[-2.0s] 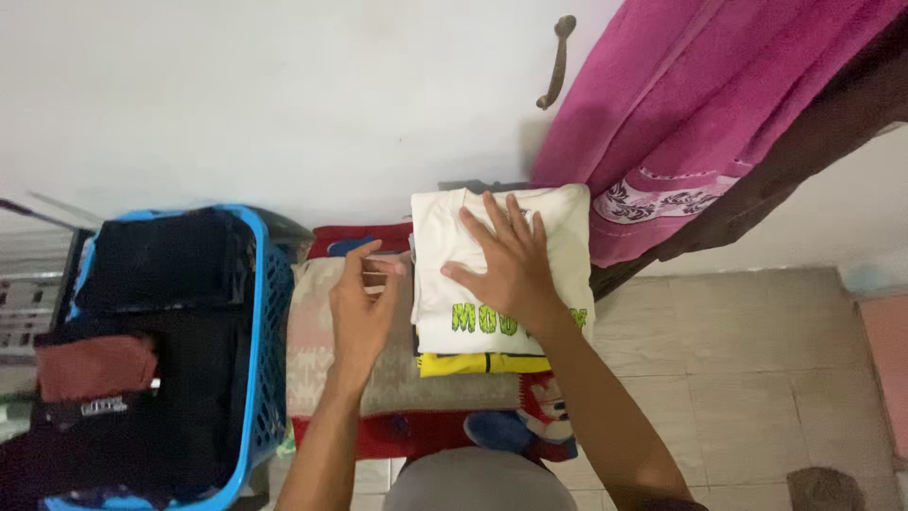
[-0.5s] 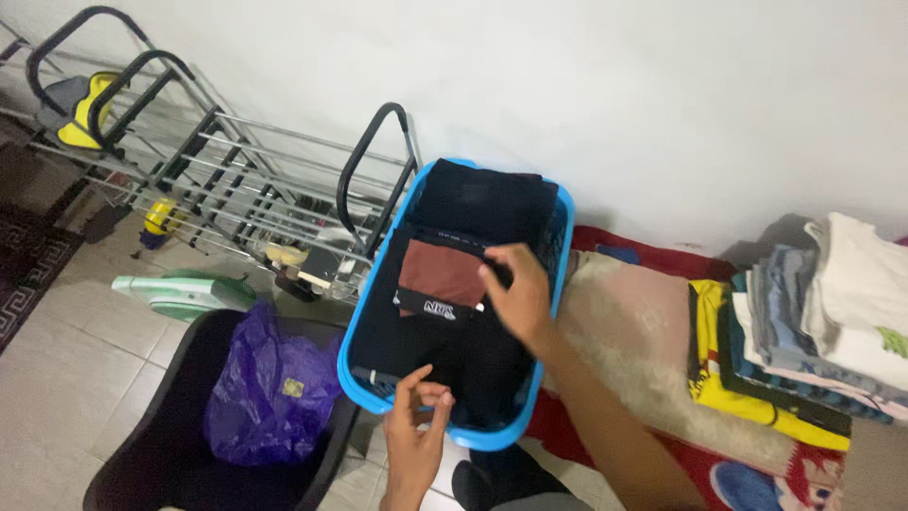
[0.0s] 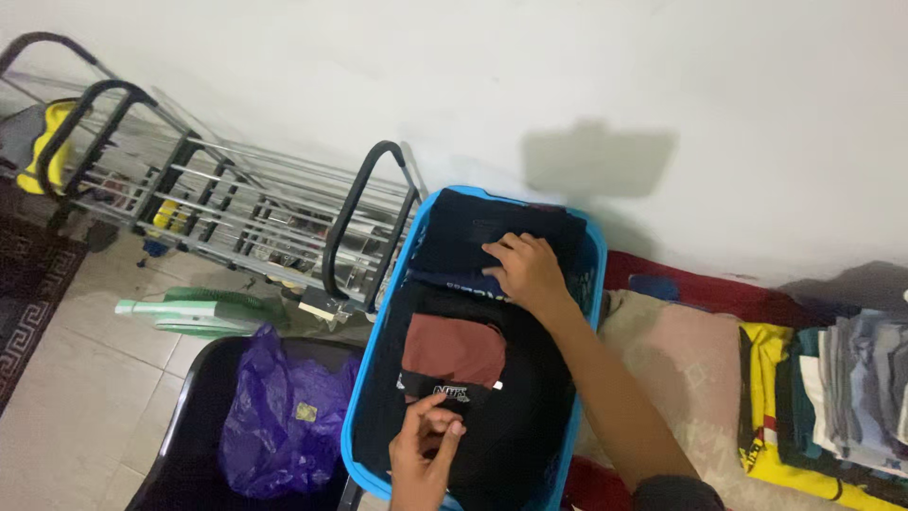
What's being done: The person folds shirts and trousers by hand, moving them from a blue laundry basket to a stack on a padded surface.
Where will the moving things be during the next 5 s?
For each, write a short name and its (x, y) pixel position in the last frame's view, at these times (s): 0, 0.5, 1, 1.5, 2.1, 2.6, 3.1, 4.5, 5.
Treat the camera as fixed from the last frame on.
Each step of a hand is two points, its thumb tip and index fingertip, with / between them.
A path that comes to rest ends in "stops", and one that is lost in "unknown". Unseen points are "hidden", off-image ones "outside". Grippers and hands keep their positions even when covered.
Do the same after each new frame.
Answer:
small black folded garment: (504, 238) (463, 291) (484, 470) outside outside (680, 414) (677, 368) (776, 442) (776, 442)
left hand: (457, 424)/(443, 398) (410, 380)/(452, 349) (443, 433)/(487, 425) outside outside/(624, 508) (619, 388)/(600, 360) (635, 365)/(607, 322) (752, 415)/(756, 369) outside
right hand: (486, 275)/(484, 243) (497, 342)/(503, 310) outside outside outside (726, 445)/(751, 409) (699, 385)/(731, 353) outside outside

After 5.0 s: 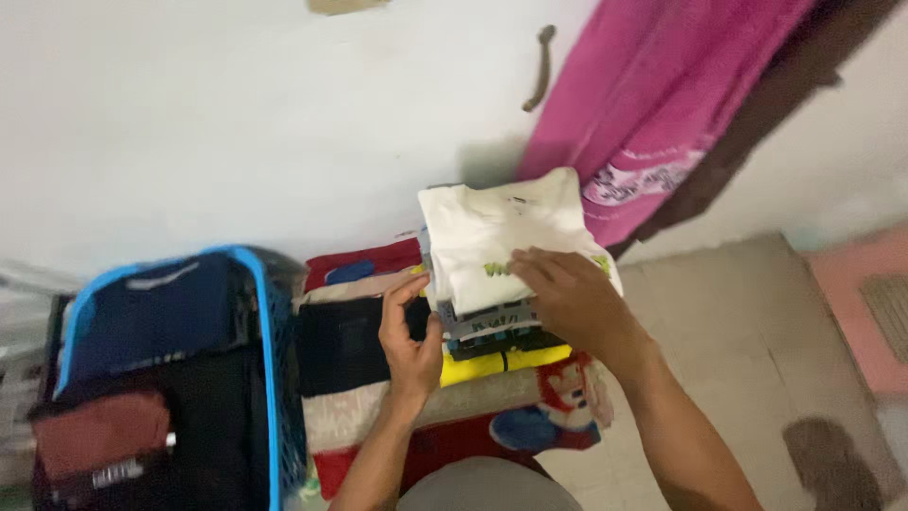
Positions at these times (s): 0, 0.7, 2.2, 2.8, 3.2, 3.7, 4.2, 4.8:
white T-shirt with green lettering: (511, 241) (417, 275) (320, 313) (361, 316) (353, 327) (345, 334) (361, 340) (354, 367)
left hand: (432, 314)/(424, 281) (318, 335)/(361, 285) (245, 375)/(221, 316) (353, 340)/(312, 312) (334, 355)/(275, 332) (323, 366)/(268, 334) (322, 386)/(300, 348) (291, 347)/(283, 342)
right hand: (535, 296)/(509, 261) (401, 213)/(404, 190) (370, 345)/(341, 319) (398, 346)/(364, 335) (349, 370)/(349, 304) (355, 357)/(356, 281) (380, 366)/(374, 342) (343, 337)/(339, 298)

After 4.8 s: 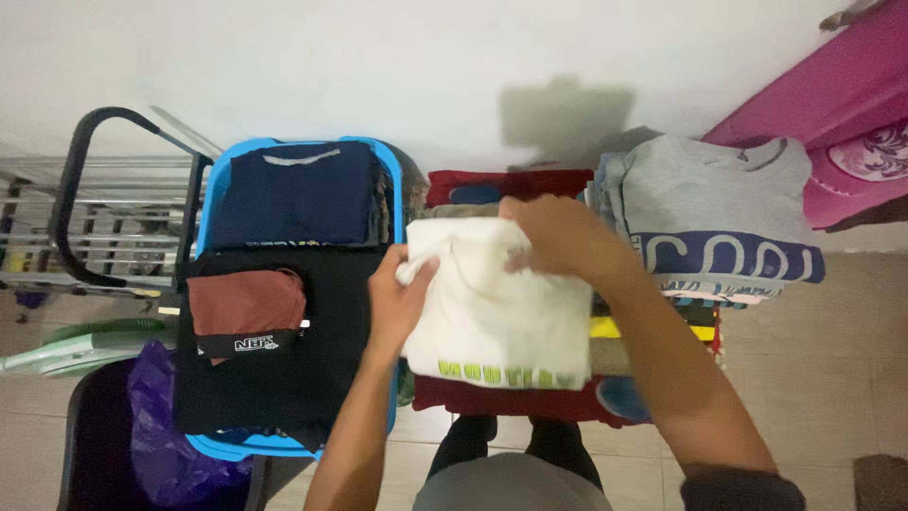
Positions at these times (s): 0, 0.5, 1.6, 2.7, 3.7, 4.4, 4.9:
white T-shirt with green lettering: (497, 301) (490, 267) (487, 262) (329, 256) (496, 234) (490, 199) (490, 199)
small black folded garment: hidden hidden hidden (493, 265) (609, 379) (502, 247) (499, 250)
left hand: (432, 265)/(423, 258) (444, 253)/(432, 227) (466, 265)/(435, 233) (319, 292)/(242, 220) (452, 268)/(451, 209) (421, 240)/(432, 224) (452, 265)/(444, 234)
right hand: (507, 269)/(507, 225) (501, 264)/(524, 231) (521, 238)/(533, 220) (499, 272)/(500, 293) (619, 402)/(619, 363) (513, 281)/(552, 267) (515, 284)/(542, 266)

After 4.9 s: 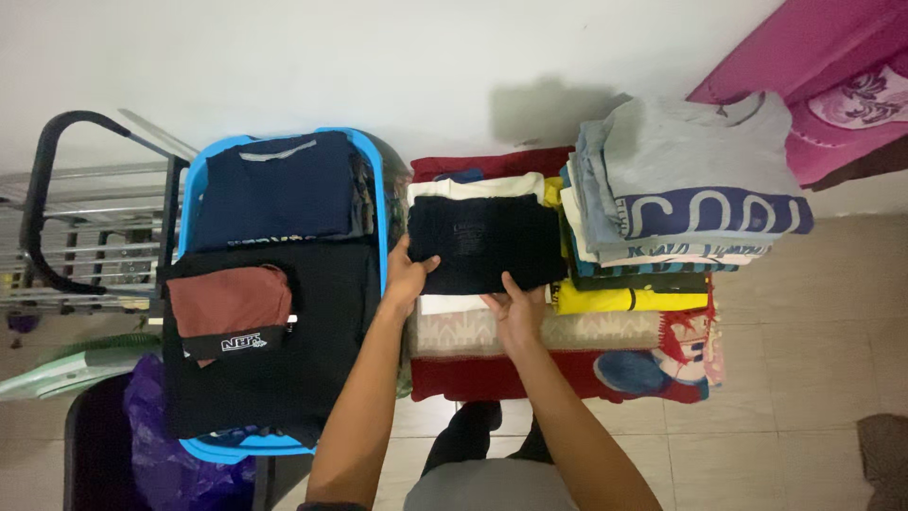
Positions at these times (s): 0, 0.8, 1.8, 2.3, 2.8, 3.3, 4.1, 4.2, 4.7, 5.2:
navy T-shirt with gray collar: (277, 187) (277, 187) (277, 187) (277, 187) (147, 200) (115, 184) (279, 292) (330, 293) (473, 336) (466, 243)
left hand: (440, 261)/(430, 231) (474, 264)/(454, 233) (254, 256)/(222, 225) (264, 267)/(245, 241) (254, 269)/(228, 246) (283, 260)/(292, 239) (290, 261)/(331, 235) (310, 265)/(351, 238) (419, 344)/(403, 317) (418, 252)/(394, 215)
right hand: (503, 276)/(528, 257) (484, 269)/(499, 229) (316, 205)/(344, 167) (302, 224)/(330, 176) (290, 244)/(264, 215) (239, 193)/(238, 184) (384, 289)/(429, 241) (439, 269)/(453, 264) (518, 307)/(537, 292) (520, 230)/(537, 198)

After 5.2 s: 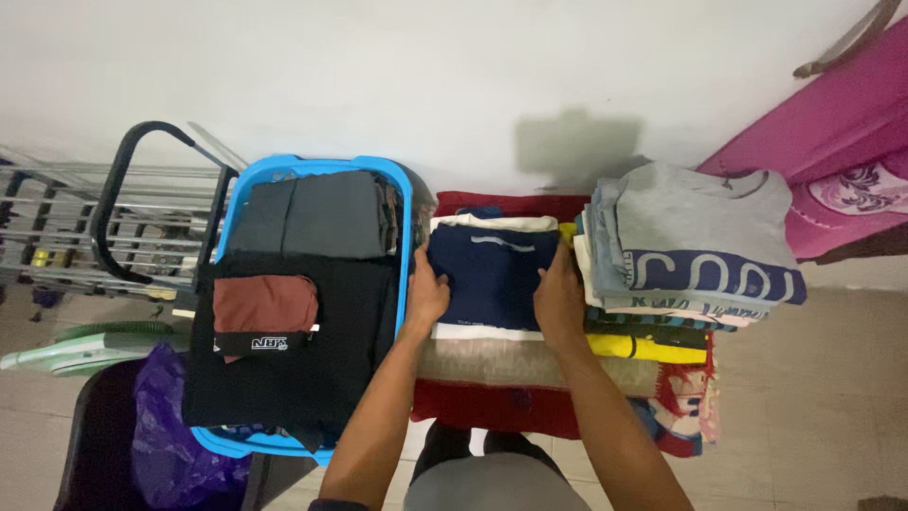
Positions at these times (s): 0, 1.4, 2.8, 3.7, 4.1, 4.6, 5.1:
navy T-shirt with gray collar: (491, 275) (511, 268) (511, 268) (511, 268) (511, 268) (511, 268) hidden
dark gray folded trousers: (312, 216) (312, 216) (278, 152) (371, 317) (485, 390) (518, 401) (495, 276)
left hand: (442, 277)/(424, 239) (306, 281)/(284, 241) (309, 280)/(289, 254) (367, 272)/(402, 254) (473, 356)/(503, 335) (440, 380)/(447, 357) (451, 270)/(436, 236)
right hand: (543, 269)/(563, 241) (317, 282)/(322, 253) (308, 156)/(332, 160) (422, 367)/(477, 324) (604, 400)/(566, 380) (580, 368)/(609, 347) (567, 276)/(554, 233)

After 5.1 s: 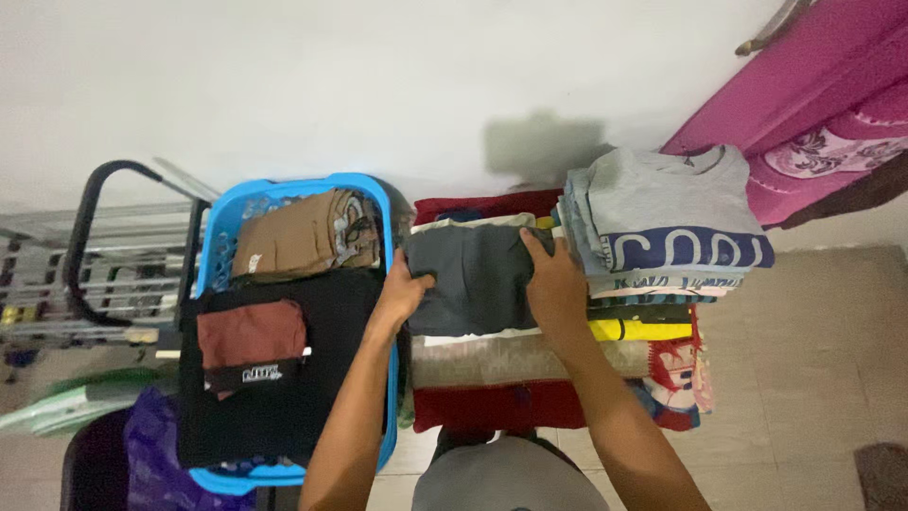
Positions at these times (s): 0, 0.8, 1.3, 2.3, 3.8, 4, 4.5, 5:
dark gray folded trousers: (475, 278) (477, 280) (481, 259) stops
brown trousers: (305, 236) (305, 236) (305, 236) (295, 225) (258, 266) (271, 223) (302, 164) (281, 230)
left hand: (432, 278)/(414, 247) (477, 284)/(462, 247) (467, 277)/(454, 244) (260, 284)/(256, 273) (280, 286)/(295, 259) (266, 241)/(279, 221) (224, 247)/(258, 214) (236, 276)/(258, 243)
right hand: (543, 269)/(525, 230) (488, 273)/(504, 238) (477, 284)/(489, 246) (320, 241)/(291, 224) (294, 315)/(250, 240) (314, 249)/(297, 201) (359, 180)/(361, 166) (319, 249)/(323, 204)

